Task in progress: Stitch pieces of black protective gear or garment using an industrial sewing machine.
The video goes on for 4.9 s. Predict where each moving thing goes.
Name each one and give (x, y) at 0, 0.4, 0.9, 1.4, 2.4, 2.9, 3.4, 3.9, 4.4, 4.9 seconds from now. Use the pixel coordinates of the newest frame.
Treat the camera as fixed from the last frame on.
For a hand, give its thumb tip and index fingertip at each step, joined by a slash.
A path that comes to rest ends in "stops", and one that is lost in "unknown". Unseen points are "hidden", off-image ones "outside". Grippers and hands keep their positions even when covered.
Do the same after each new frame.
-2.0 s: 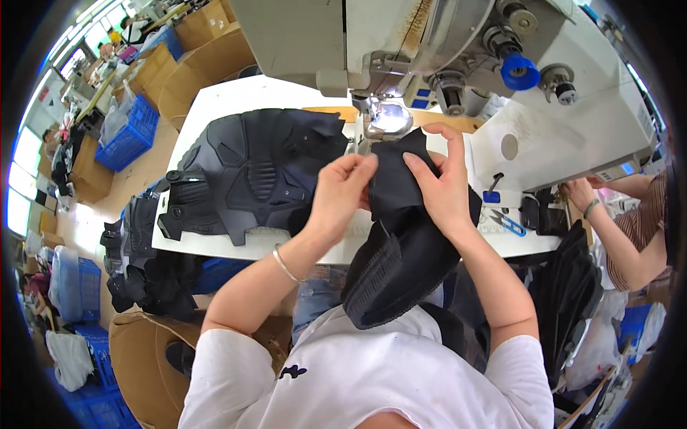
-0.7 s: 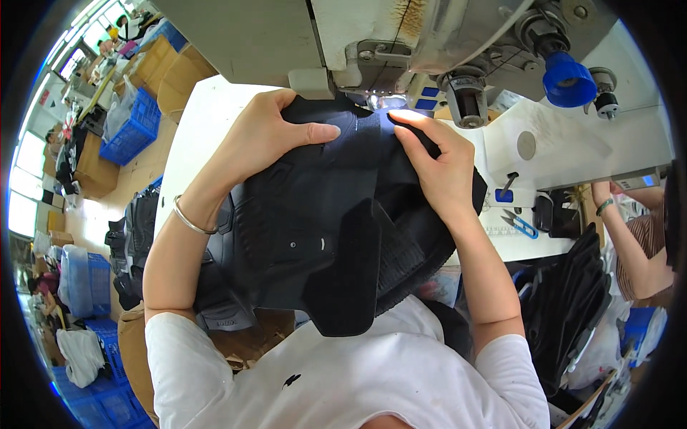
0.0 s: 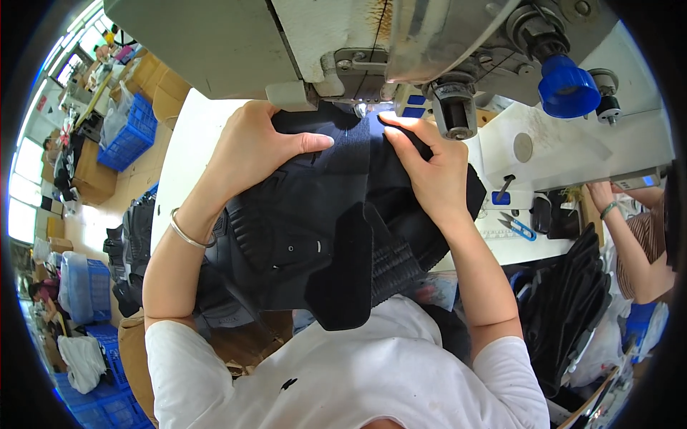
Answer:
black molded armor panel: (292, 220) (293, 217) (295, 216) (299, 217) (293, 217) (294, 215) (285, 211) (292, 205) (285, 203) (284, 193)
black and gray fabric piece with ribbed cuff: (408, 220) (406, 217) (407, 213) (415, 208) (419, 220) (421, 211) (420, 207) (425, 198) (428, 187) (428, 184)
left hand: (325, 142)/(300, 106) (326, 139)/(300, 108) (326, 141)/(296, 109) (328, 137)/(293, 117) (329, 119)/(315, 132) (326, 120)/(310, 129) (328, 118)/(323, 97) (331, 112)/(322, 90) (309, 341)/(312, 322) (371, 213)/(367, 182)
right hand: (393, 135)/(389, 120) (392, 130)/(389, 115) (393, 130)/(397, 121) (397, 123)/(408, 124) (404, 124)/(411, 118) (401, 115)/(415, 117) (404, 116)/(413, 117) (417, 116)/(425, 115) (405, 257)/(450, 187) (433, 229)/(457, 202)

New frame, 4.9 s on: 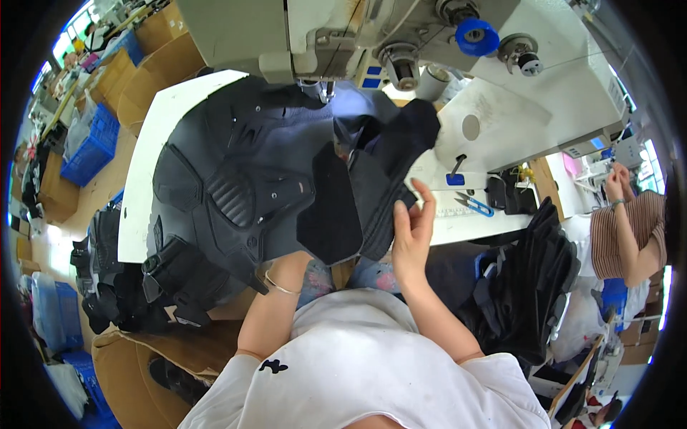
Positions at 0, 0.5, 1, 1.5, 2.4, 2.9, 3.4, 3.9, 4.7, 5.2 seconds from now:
black molded armor panel: (249, 188) (250, 191) (233, 151) (245, 179) (252, 184) (248, 177) (250, 173) (251, 176) (246, 166) (253, 160)
black and gray fabric piece with ribbed cuff: (386, 166) (391, 174) (373, 185) (387, 183) (406, 163) (402, 156) (397, 167) (403, 159) (407, 145) (406, 149)
left hand: (333, 201)/(329, 170) (346, 207)/(344, 175) (267, 205)/(285, 163) (306, 228)/(315, 220) (322, 222)/(327, 213) (307, 214)/(319, 197) (311, 214)/(320, 198) (314, 213)/(321, 197) (310, 186)/(317, 171) (315, 188)/(326, 175)
right hand: (395, 206)/(414, 181) (378, 207)/(364, 204) (354, 219)/(362, 199) (352, 227)/(358, 208) (368, 220)/(377, 198) (362, 204)/(371, 187) (354, 208)/(362, 191) (360, 204)/(372, 186) (364, 180)/(373, 166) (360, 181)/(364, 171)

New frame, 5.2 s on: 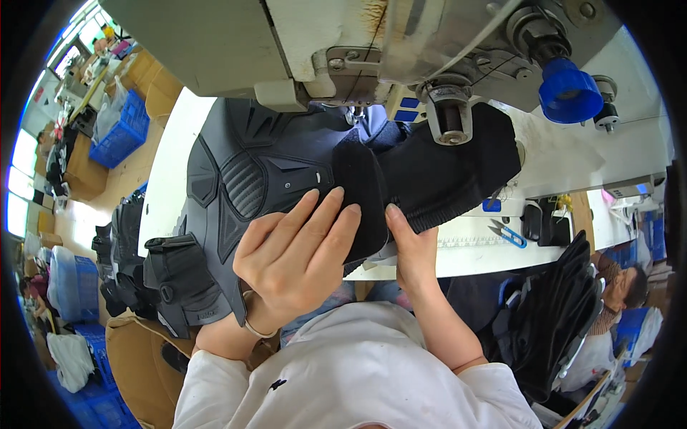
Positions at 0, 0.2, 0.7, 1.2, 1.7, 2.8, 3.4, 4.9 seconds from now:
black molded armor panel: (268, 180) (265, 186) (261, 177) (258, 163) (259, 155) (250, 133) (266, 114) hidden
black and gray fabric piece with ribbed cuff: (440, 174) (439, 173) (437, 168) (434, 170) (431, 173) (421, 176) (417, 176) hidden
left hand: (330, 224)/(344, 211) (338, 229)/(345, 210) (340, 225)/(345, 205) (330, 206)/(344, 186) (321, 202)/(336, 186) (319, 192)/(327, 175) (275, 181)/(284, 142) (119, 364)/(118, 375)
right hand: (386, 207)/(393, 194) (387, 205)/(395, 188) (384, 199)/(396, 182) (371, 197)/(378, 183) (361, 199)/(367, 184) (349, 199)/(349, 180) (357, 193)/(365, 178) (265, 389)/(249, 376)

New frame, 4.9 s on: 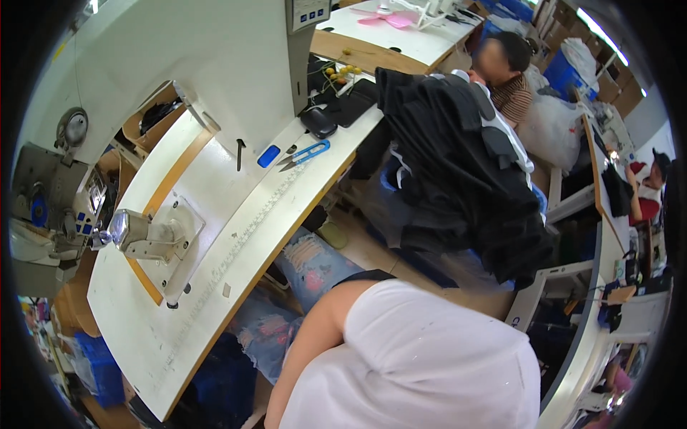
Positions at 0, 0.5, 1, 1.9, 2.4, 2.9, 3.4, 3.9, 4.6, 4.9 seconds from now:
black and gray fabric piece with ribbed cuff: (456, 123) (456, 123) (464, 123) (646, 205) hidden (271, 239) (239, 300) (265, 277) (236, 218) (198, 240)
left hand: outside (244, 370)/(238, 365) (447, 141)/(446, 98) (443, 172)/(442, 139) (436, 175)/(440, 139) (215, 259)/(234, 245) (185, 321)/(173, 321) (215, 303)/(217, 290) (179, 222)/(203, 235) (149, 241)/(172, 249)
right hand: outside (475, 123)/(473, 106) (494, 150)/(487, 120) (617, 211)/(622, 198) (640, 208)/(647, 203) (298, 223)/(265, 205) (243, 293)/(204, 260) (226, 305)/(206, 260) (167, 183)/(170, 170) (147, 202)/(143, 203)

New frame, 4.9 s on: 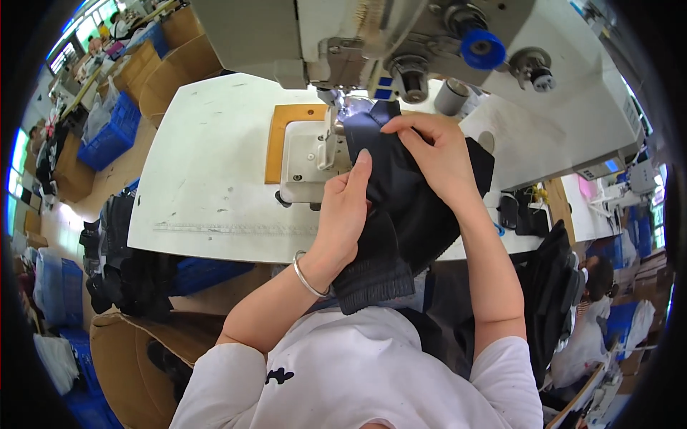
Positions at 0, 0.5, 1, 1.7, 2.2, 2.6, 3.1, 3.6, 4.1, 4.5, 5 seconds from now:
black and gray fabric piece with ribbed cuff: (403, 204) (389, 199) (396, 196) (368, 203) (376, 207) (382, 202) (377, 199) (376, 197) (373, 195) (373, 194) (383, 193)
black molded armor panel: hidden hidden hidden (74, 213) (251, 202) (271, 202) (273, 203) (273, 200) (272, 199) (270, 197) (275, 204)
left hand: (366, 153)/(376, 184) (385, 162)/(365, 182) (111, 201)/(110, 183) (63, 162)/(58, 160) (267, 120)/(259, 126) (278, 110)/(271, 121) (281, 119)/(267, 131) (280, 122)/(270, 126) (283, 118)/(273, 119) (284, 117)/(272, 116) (284, 118)/(275, 125)
right hand: (402, 128)/(394, 122) (403, 104)/(403, 101) (390, 117)/(393, 110) (367, 120)/(371, 108) (361, 138)/(363, 122) (362, 135)/(367, 120) (362, 138)/(374, 130) (363, 139)/(370, 123) (363, 138)/(371, 121) (364, 135)/(372, 122) (375, 133)/(391, 130)

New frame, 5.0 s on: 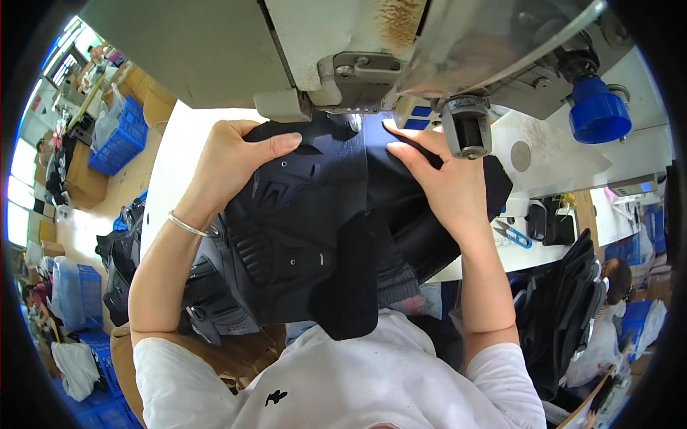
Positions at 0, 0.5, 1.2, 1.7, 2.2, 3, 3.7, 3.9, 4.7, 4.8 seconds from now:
black and gray fabric piece with ribbed cuff: (411, 220) (410, 221) (418, 223) (419, 212) (417, 217) (418, 203) (421, 190) (422, 195) (435, 182) (446, 183)
black molded armor panel: (292, 234) (279, 245) (289, 235) (285, 229) (290, 229) (285, 215) (293, 206) (289, 206) (278, 201) (275, 200)
left hand: (295, 136)/(285, 142) (295, 125)/(291, 145) (296, 128)/(282, 146) (299, 117)/(293, 130) (299, 118)/(290, 131) (302, 111)/(301, 120) (301, 103)/(296, 110) (289, 103)/(282, 103) (341, 227)/(341, 205) (342, 227)/(343, 204)
right hand: (402, 151)/(420, 146) (399, 147)/(411, 139) (398, 147)/(403, 132) (401, 140)/(405, 123) (405, 138)/(417, 134) (395, 124)/(415, 121) (418, 120)/(428, 120) (428, 123)/(440, 118) (418, 234)/(451, 210) (419, 231)/(432, 206)

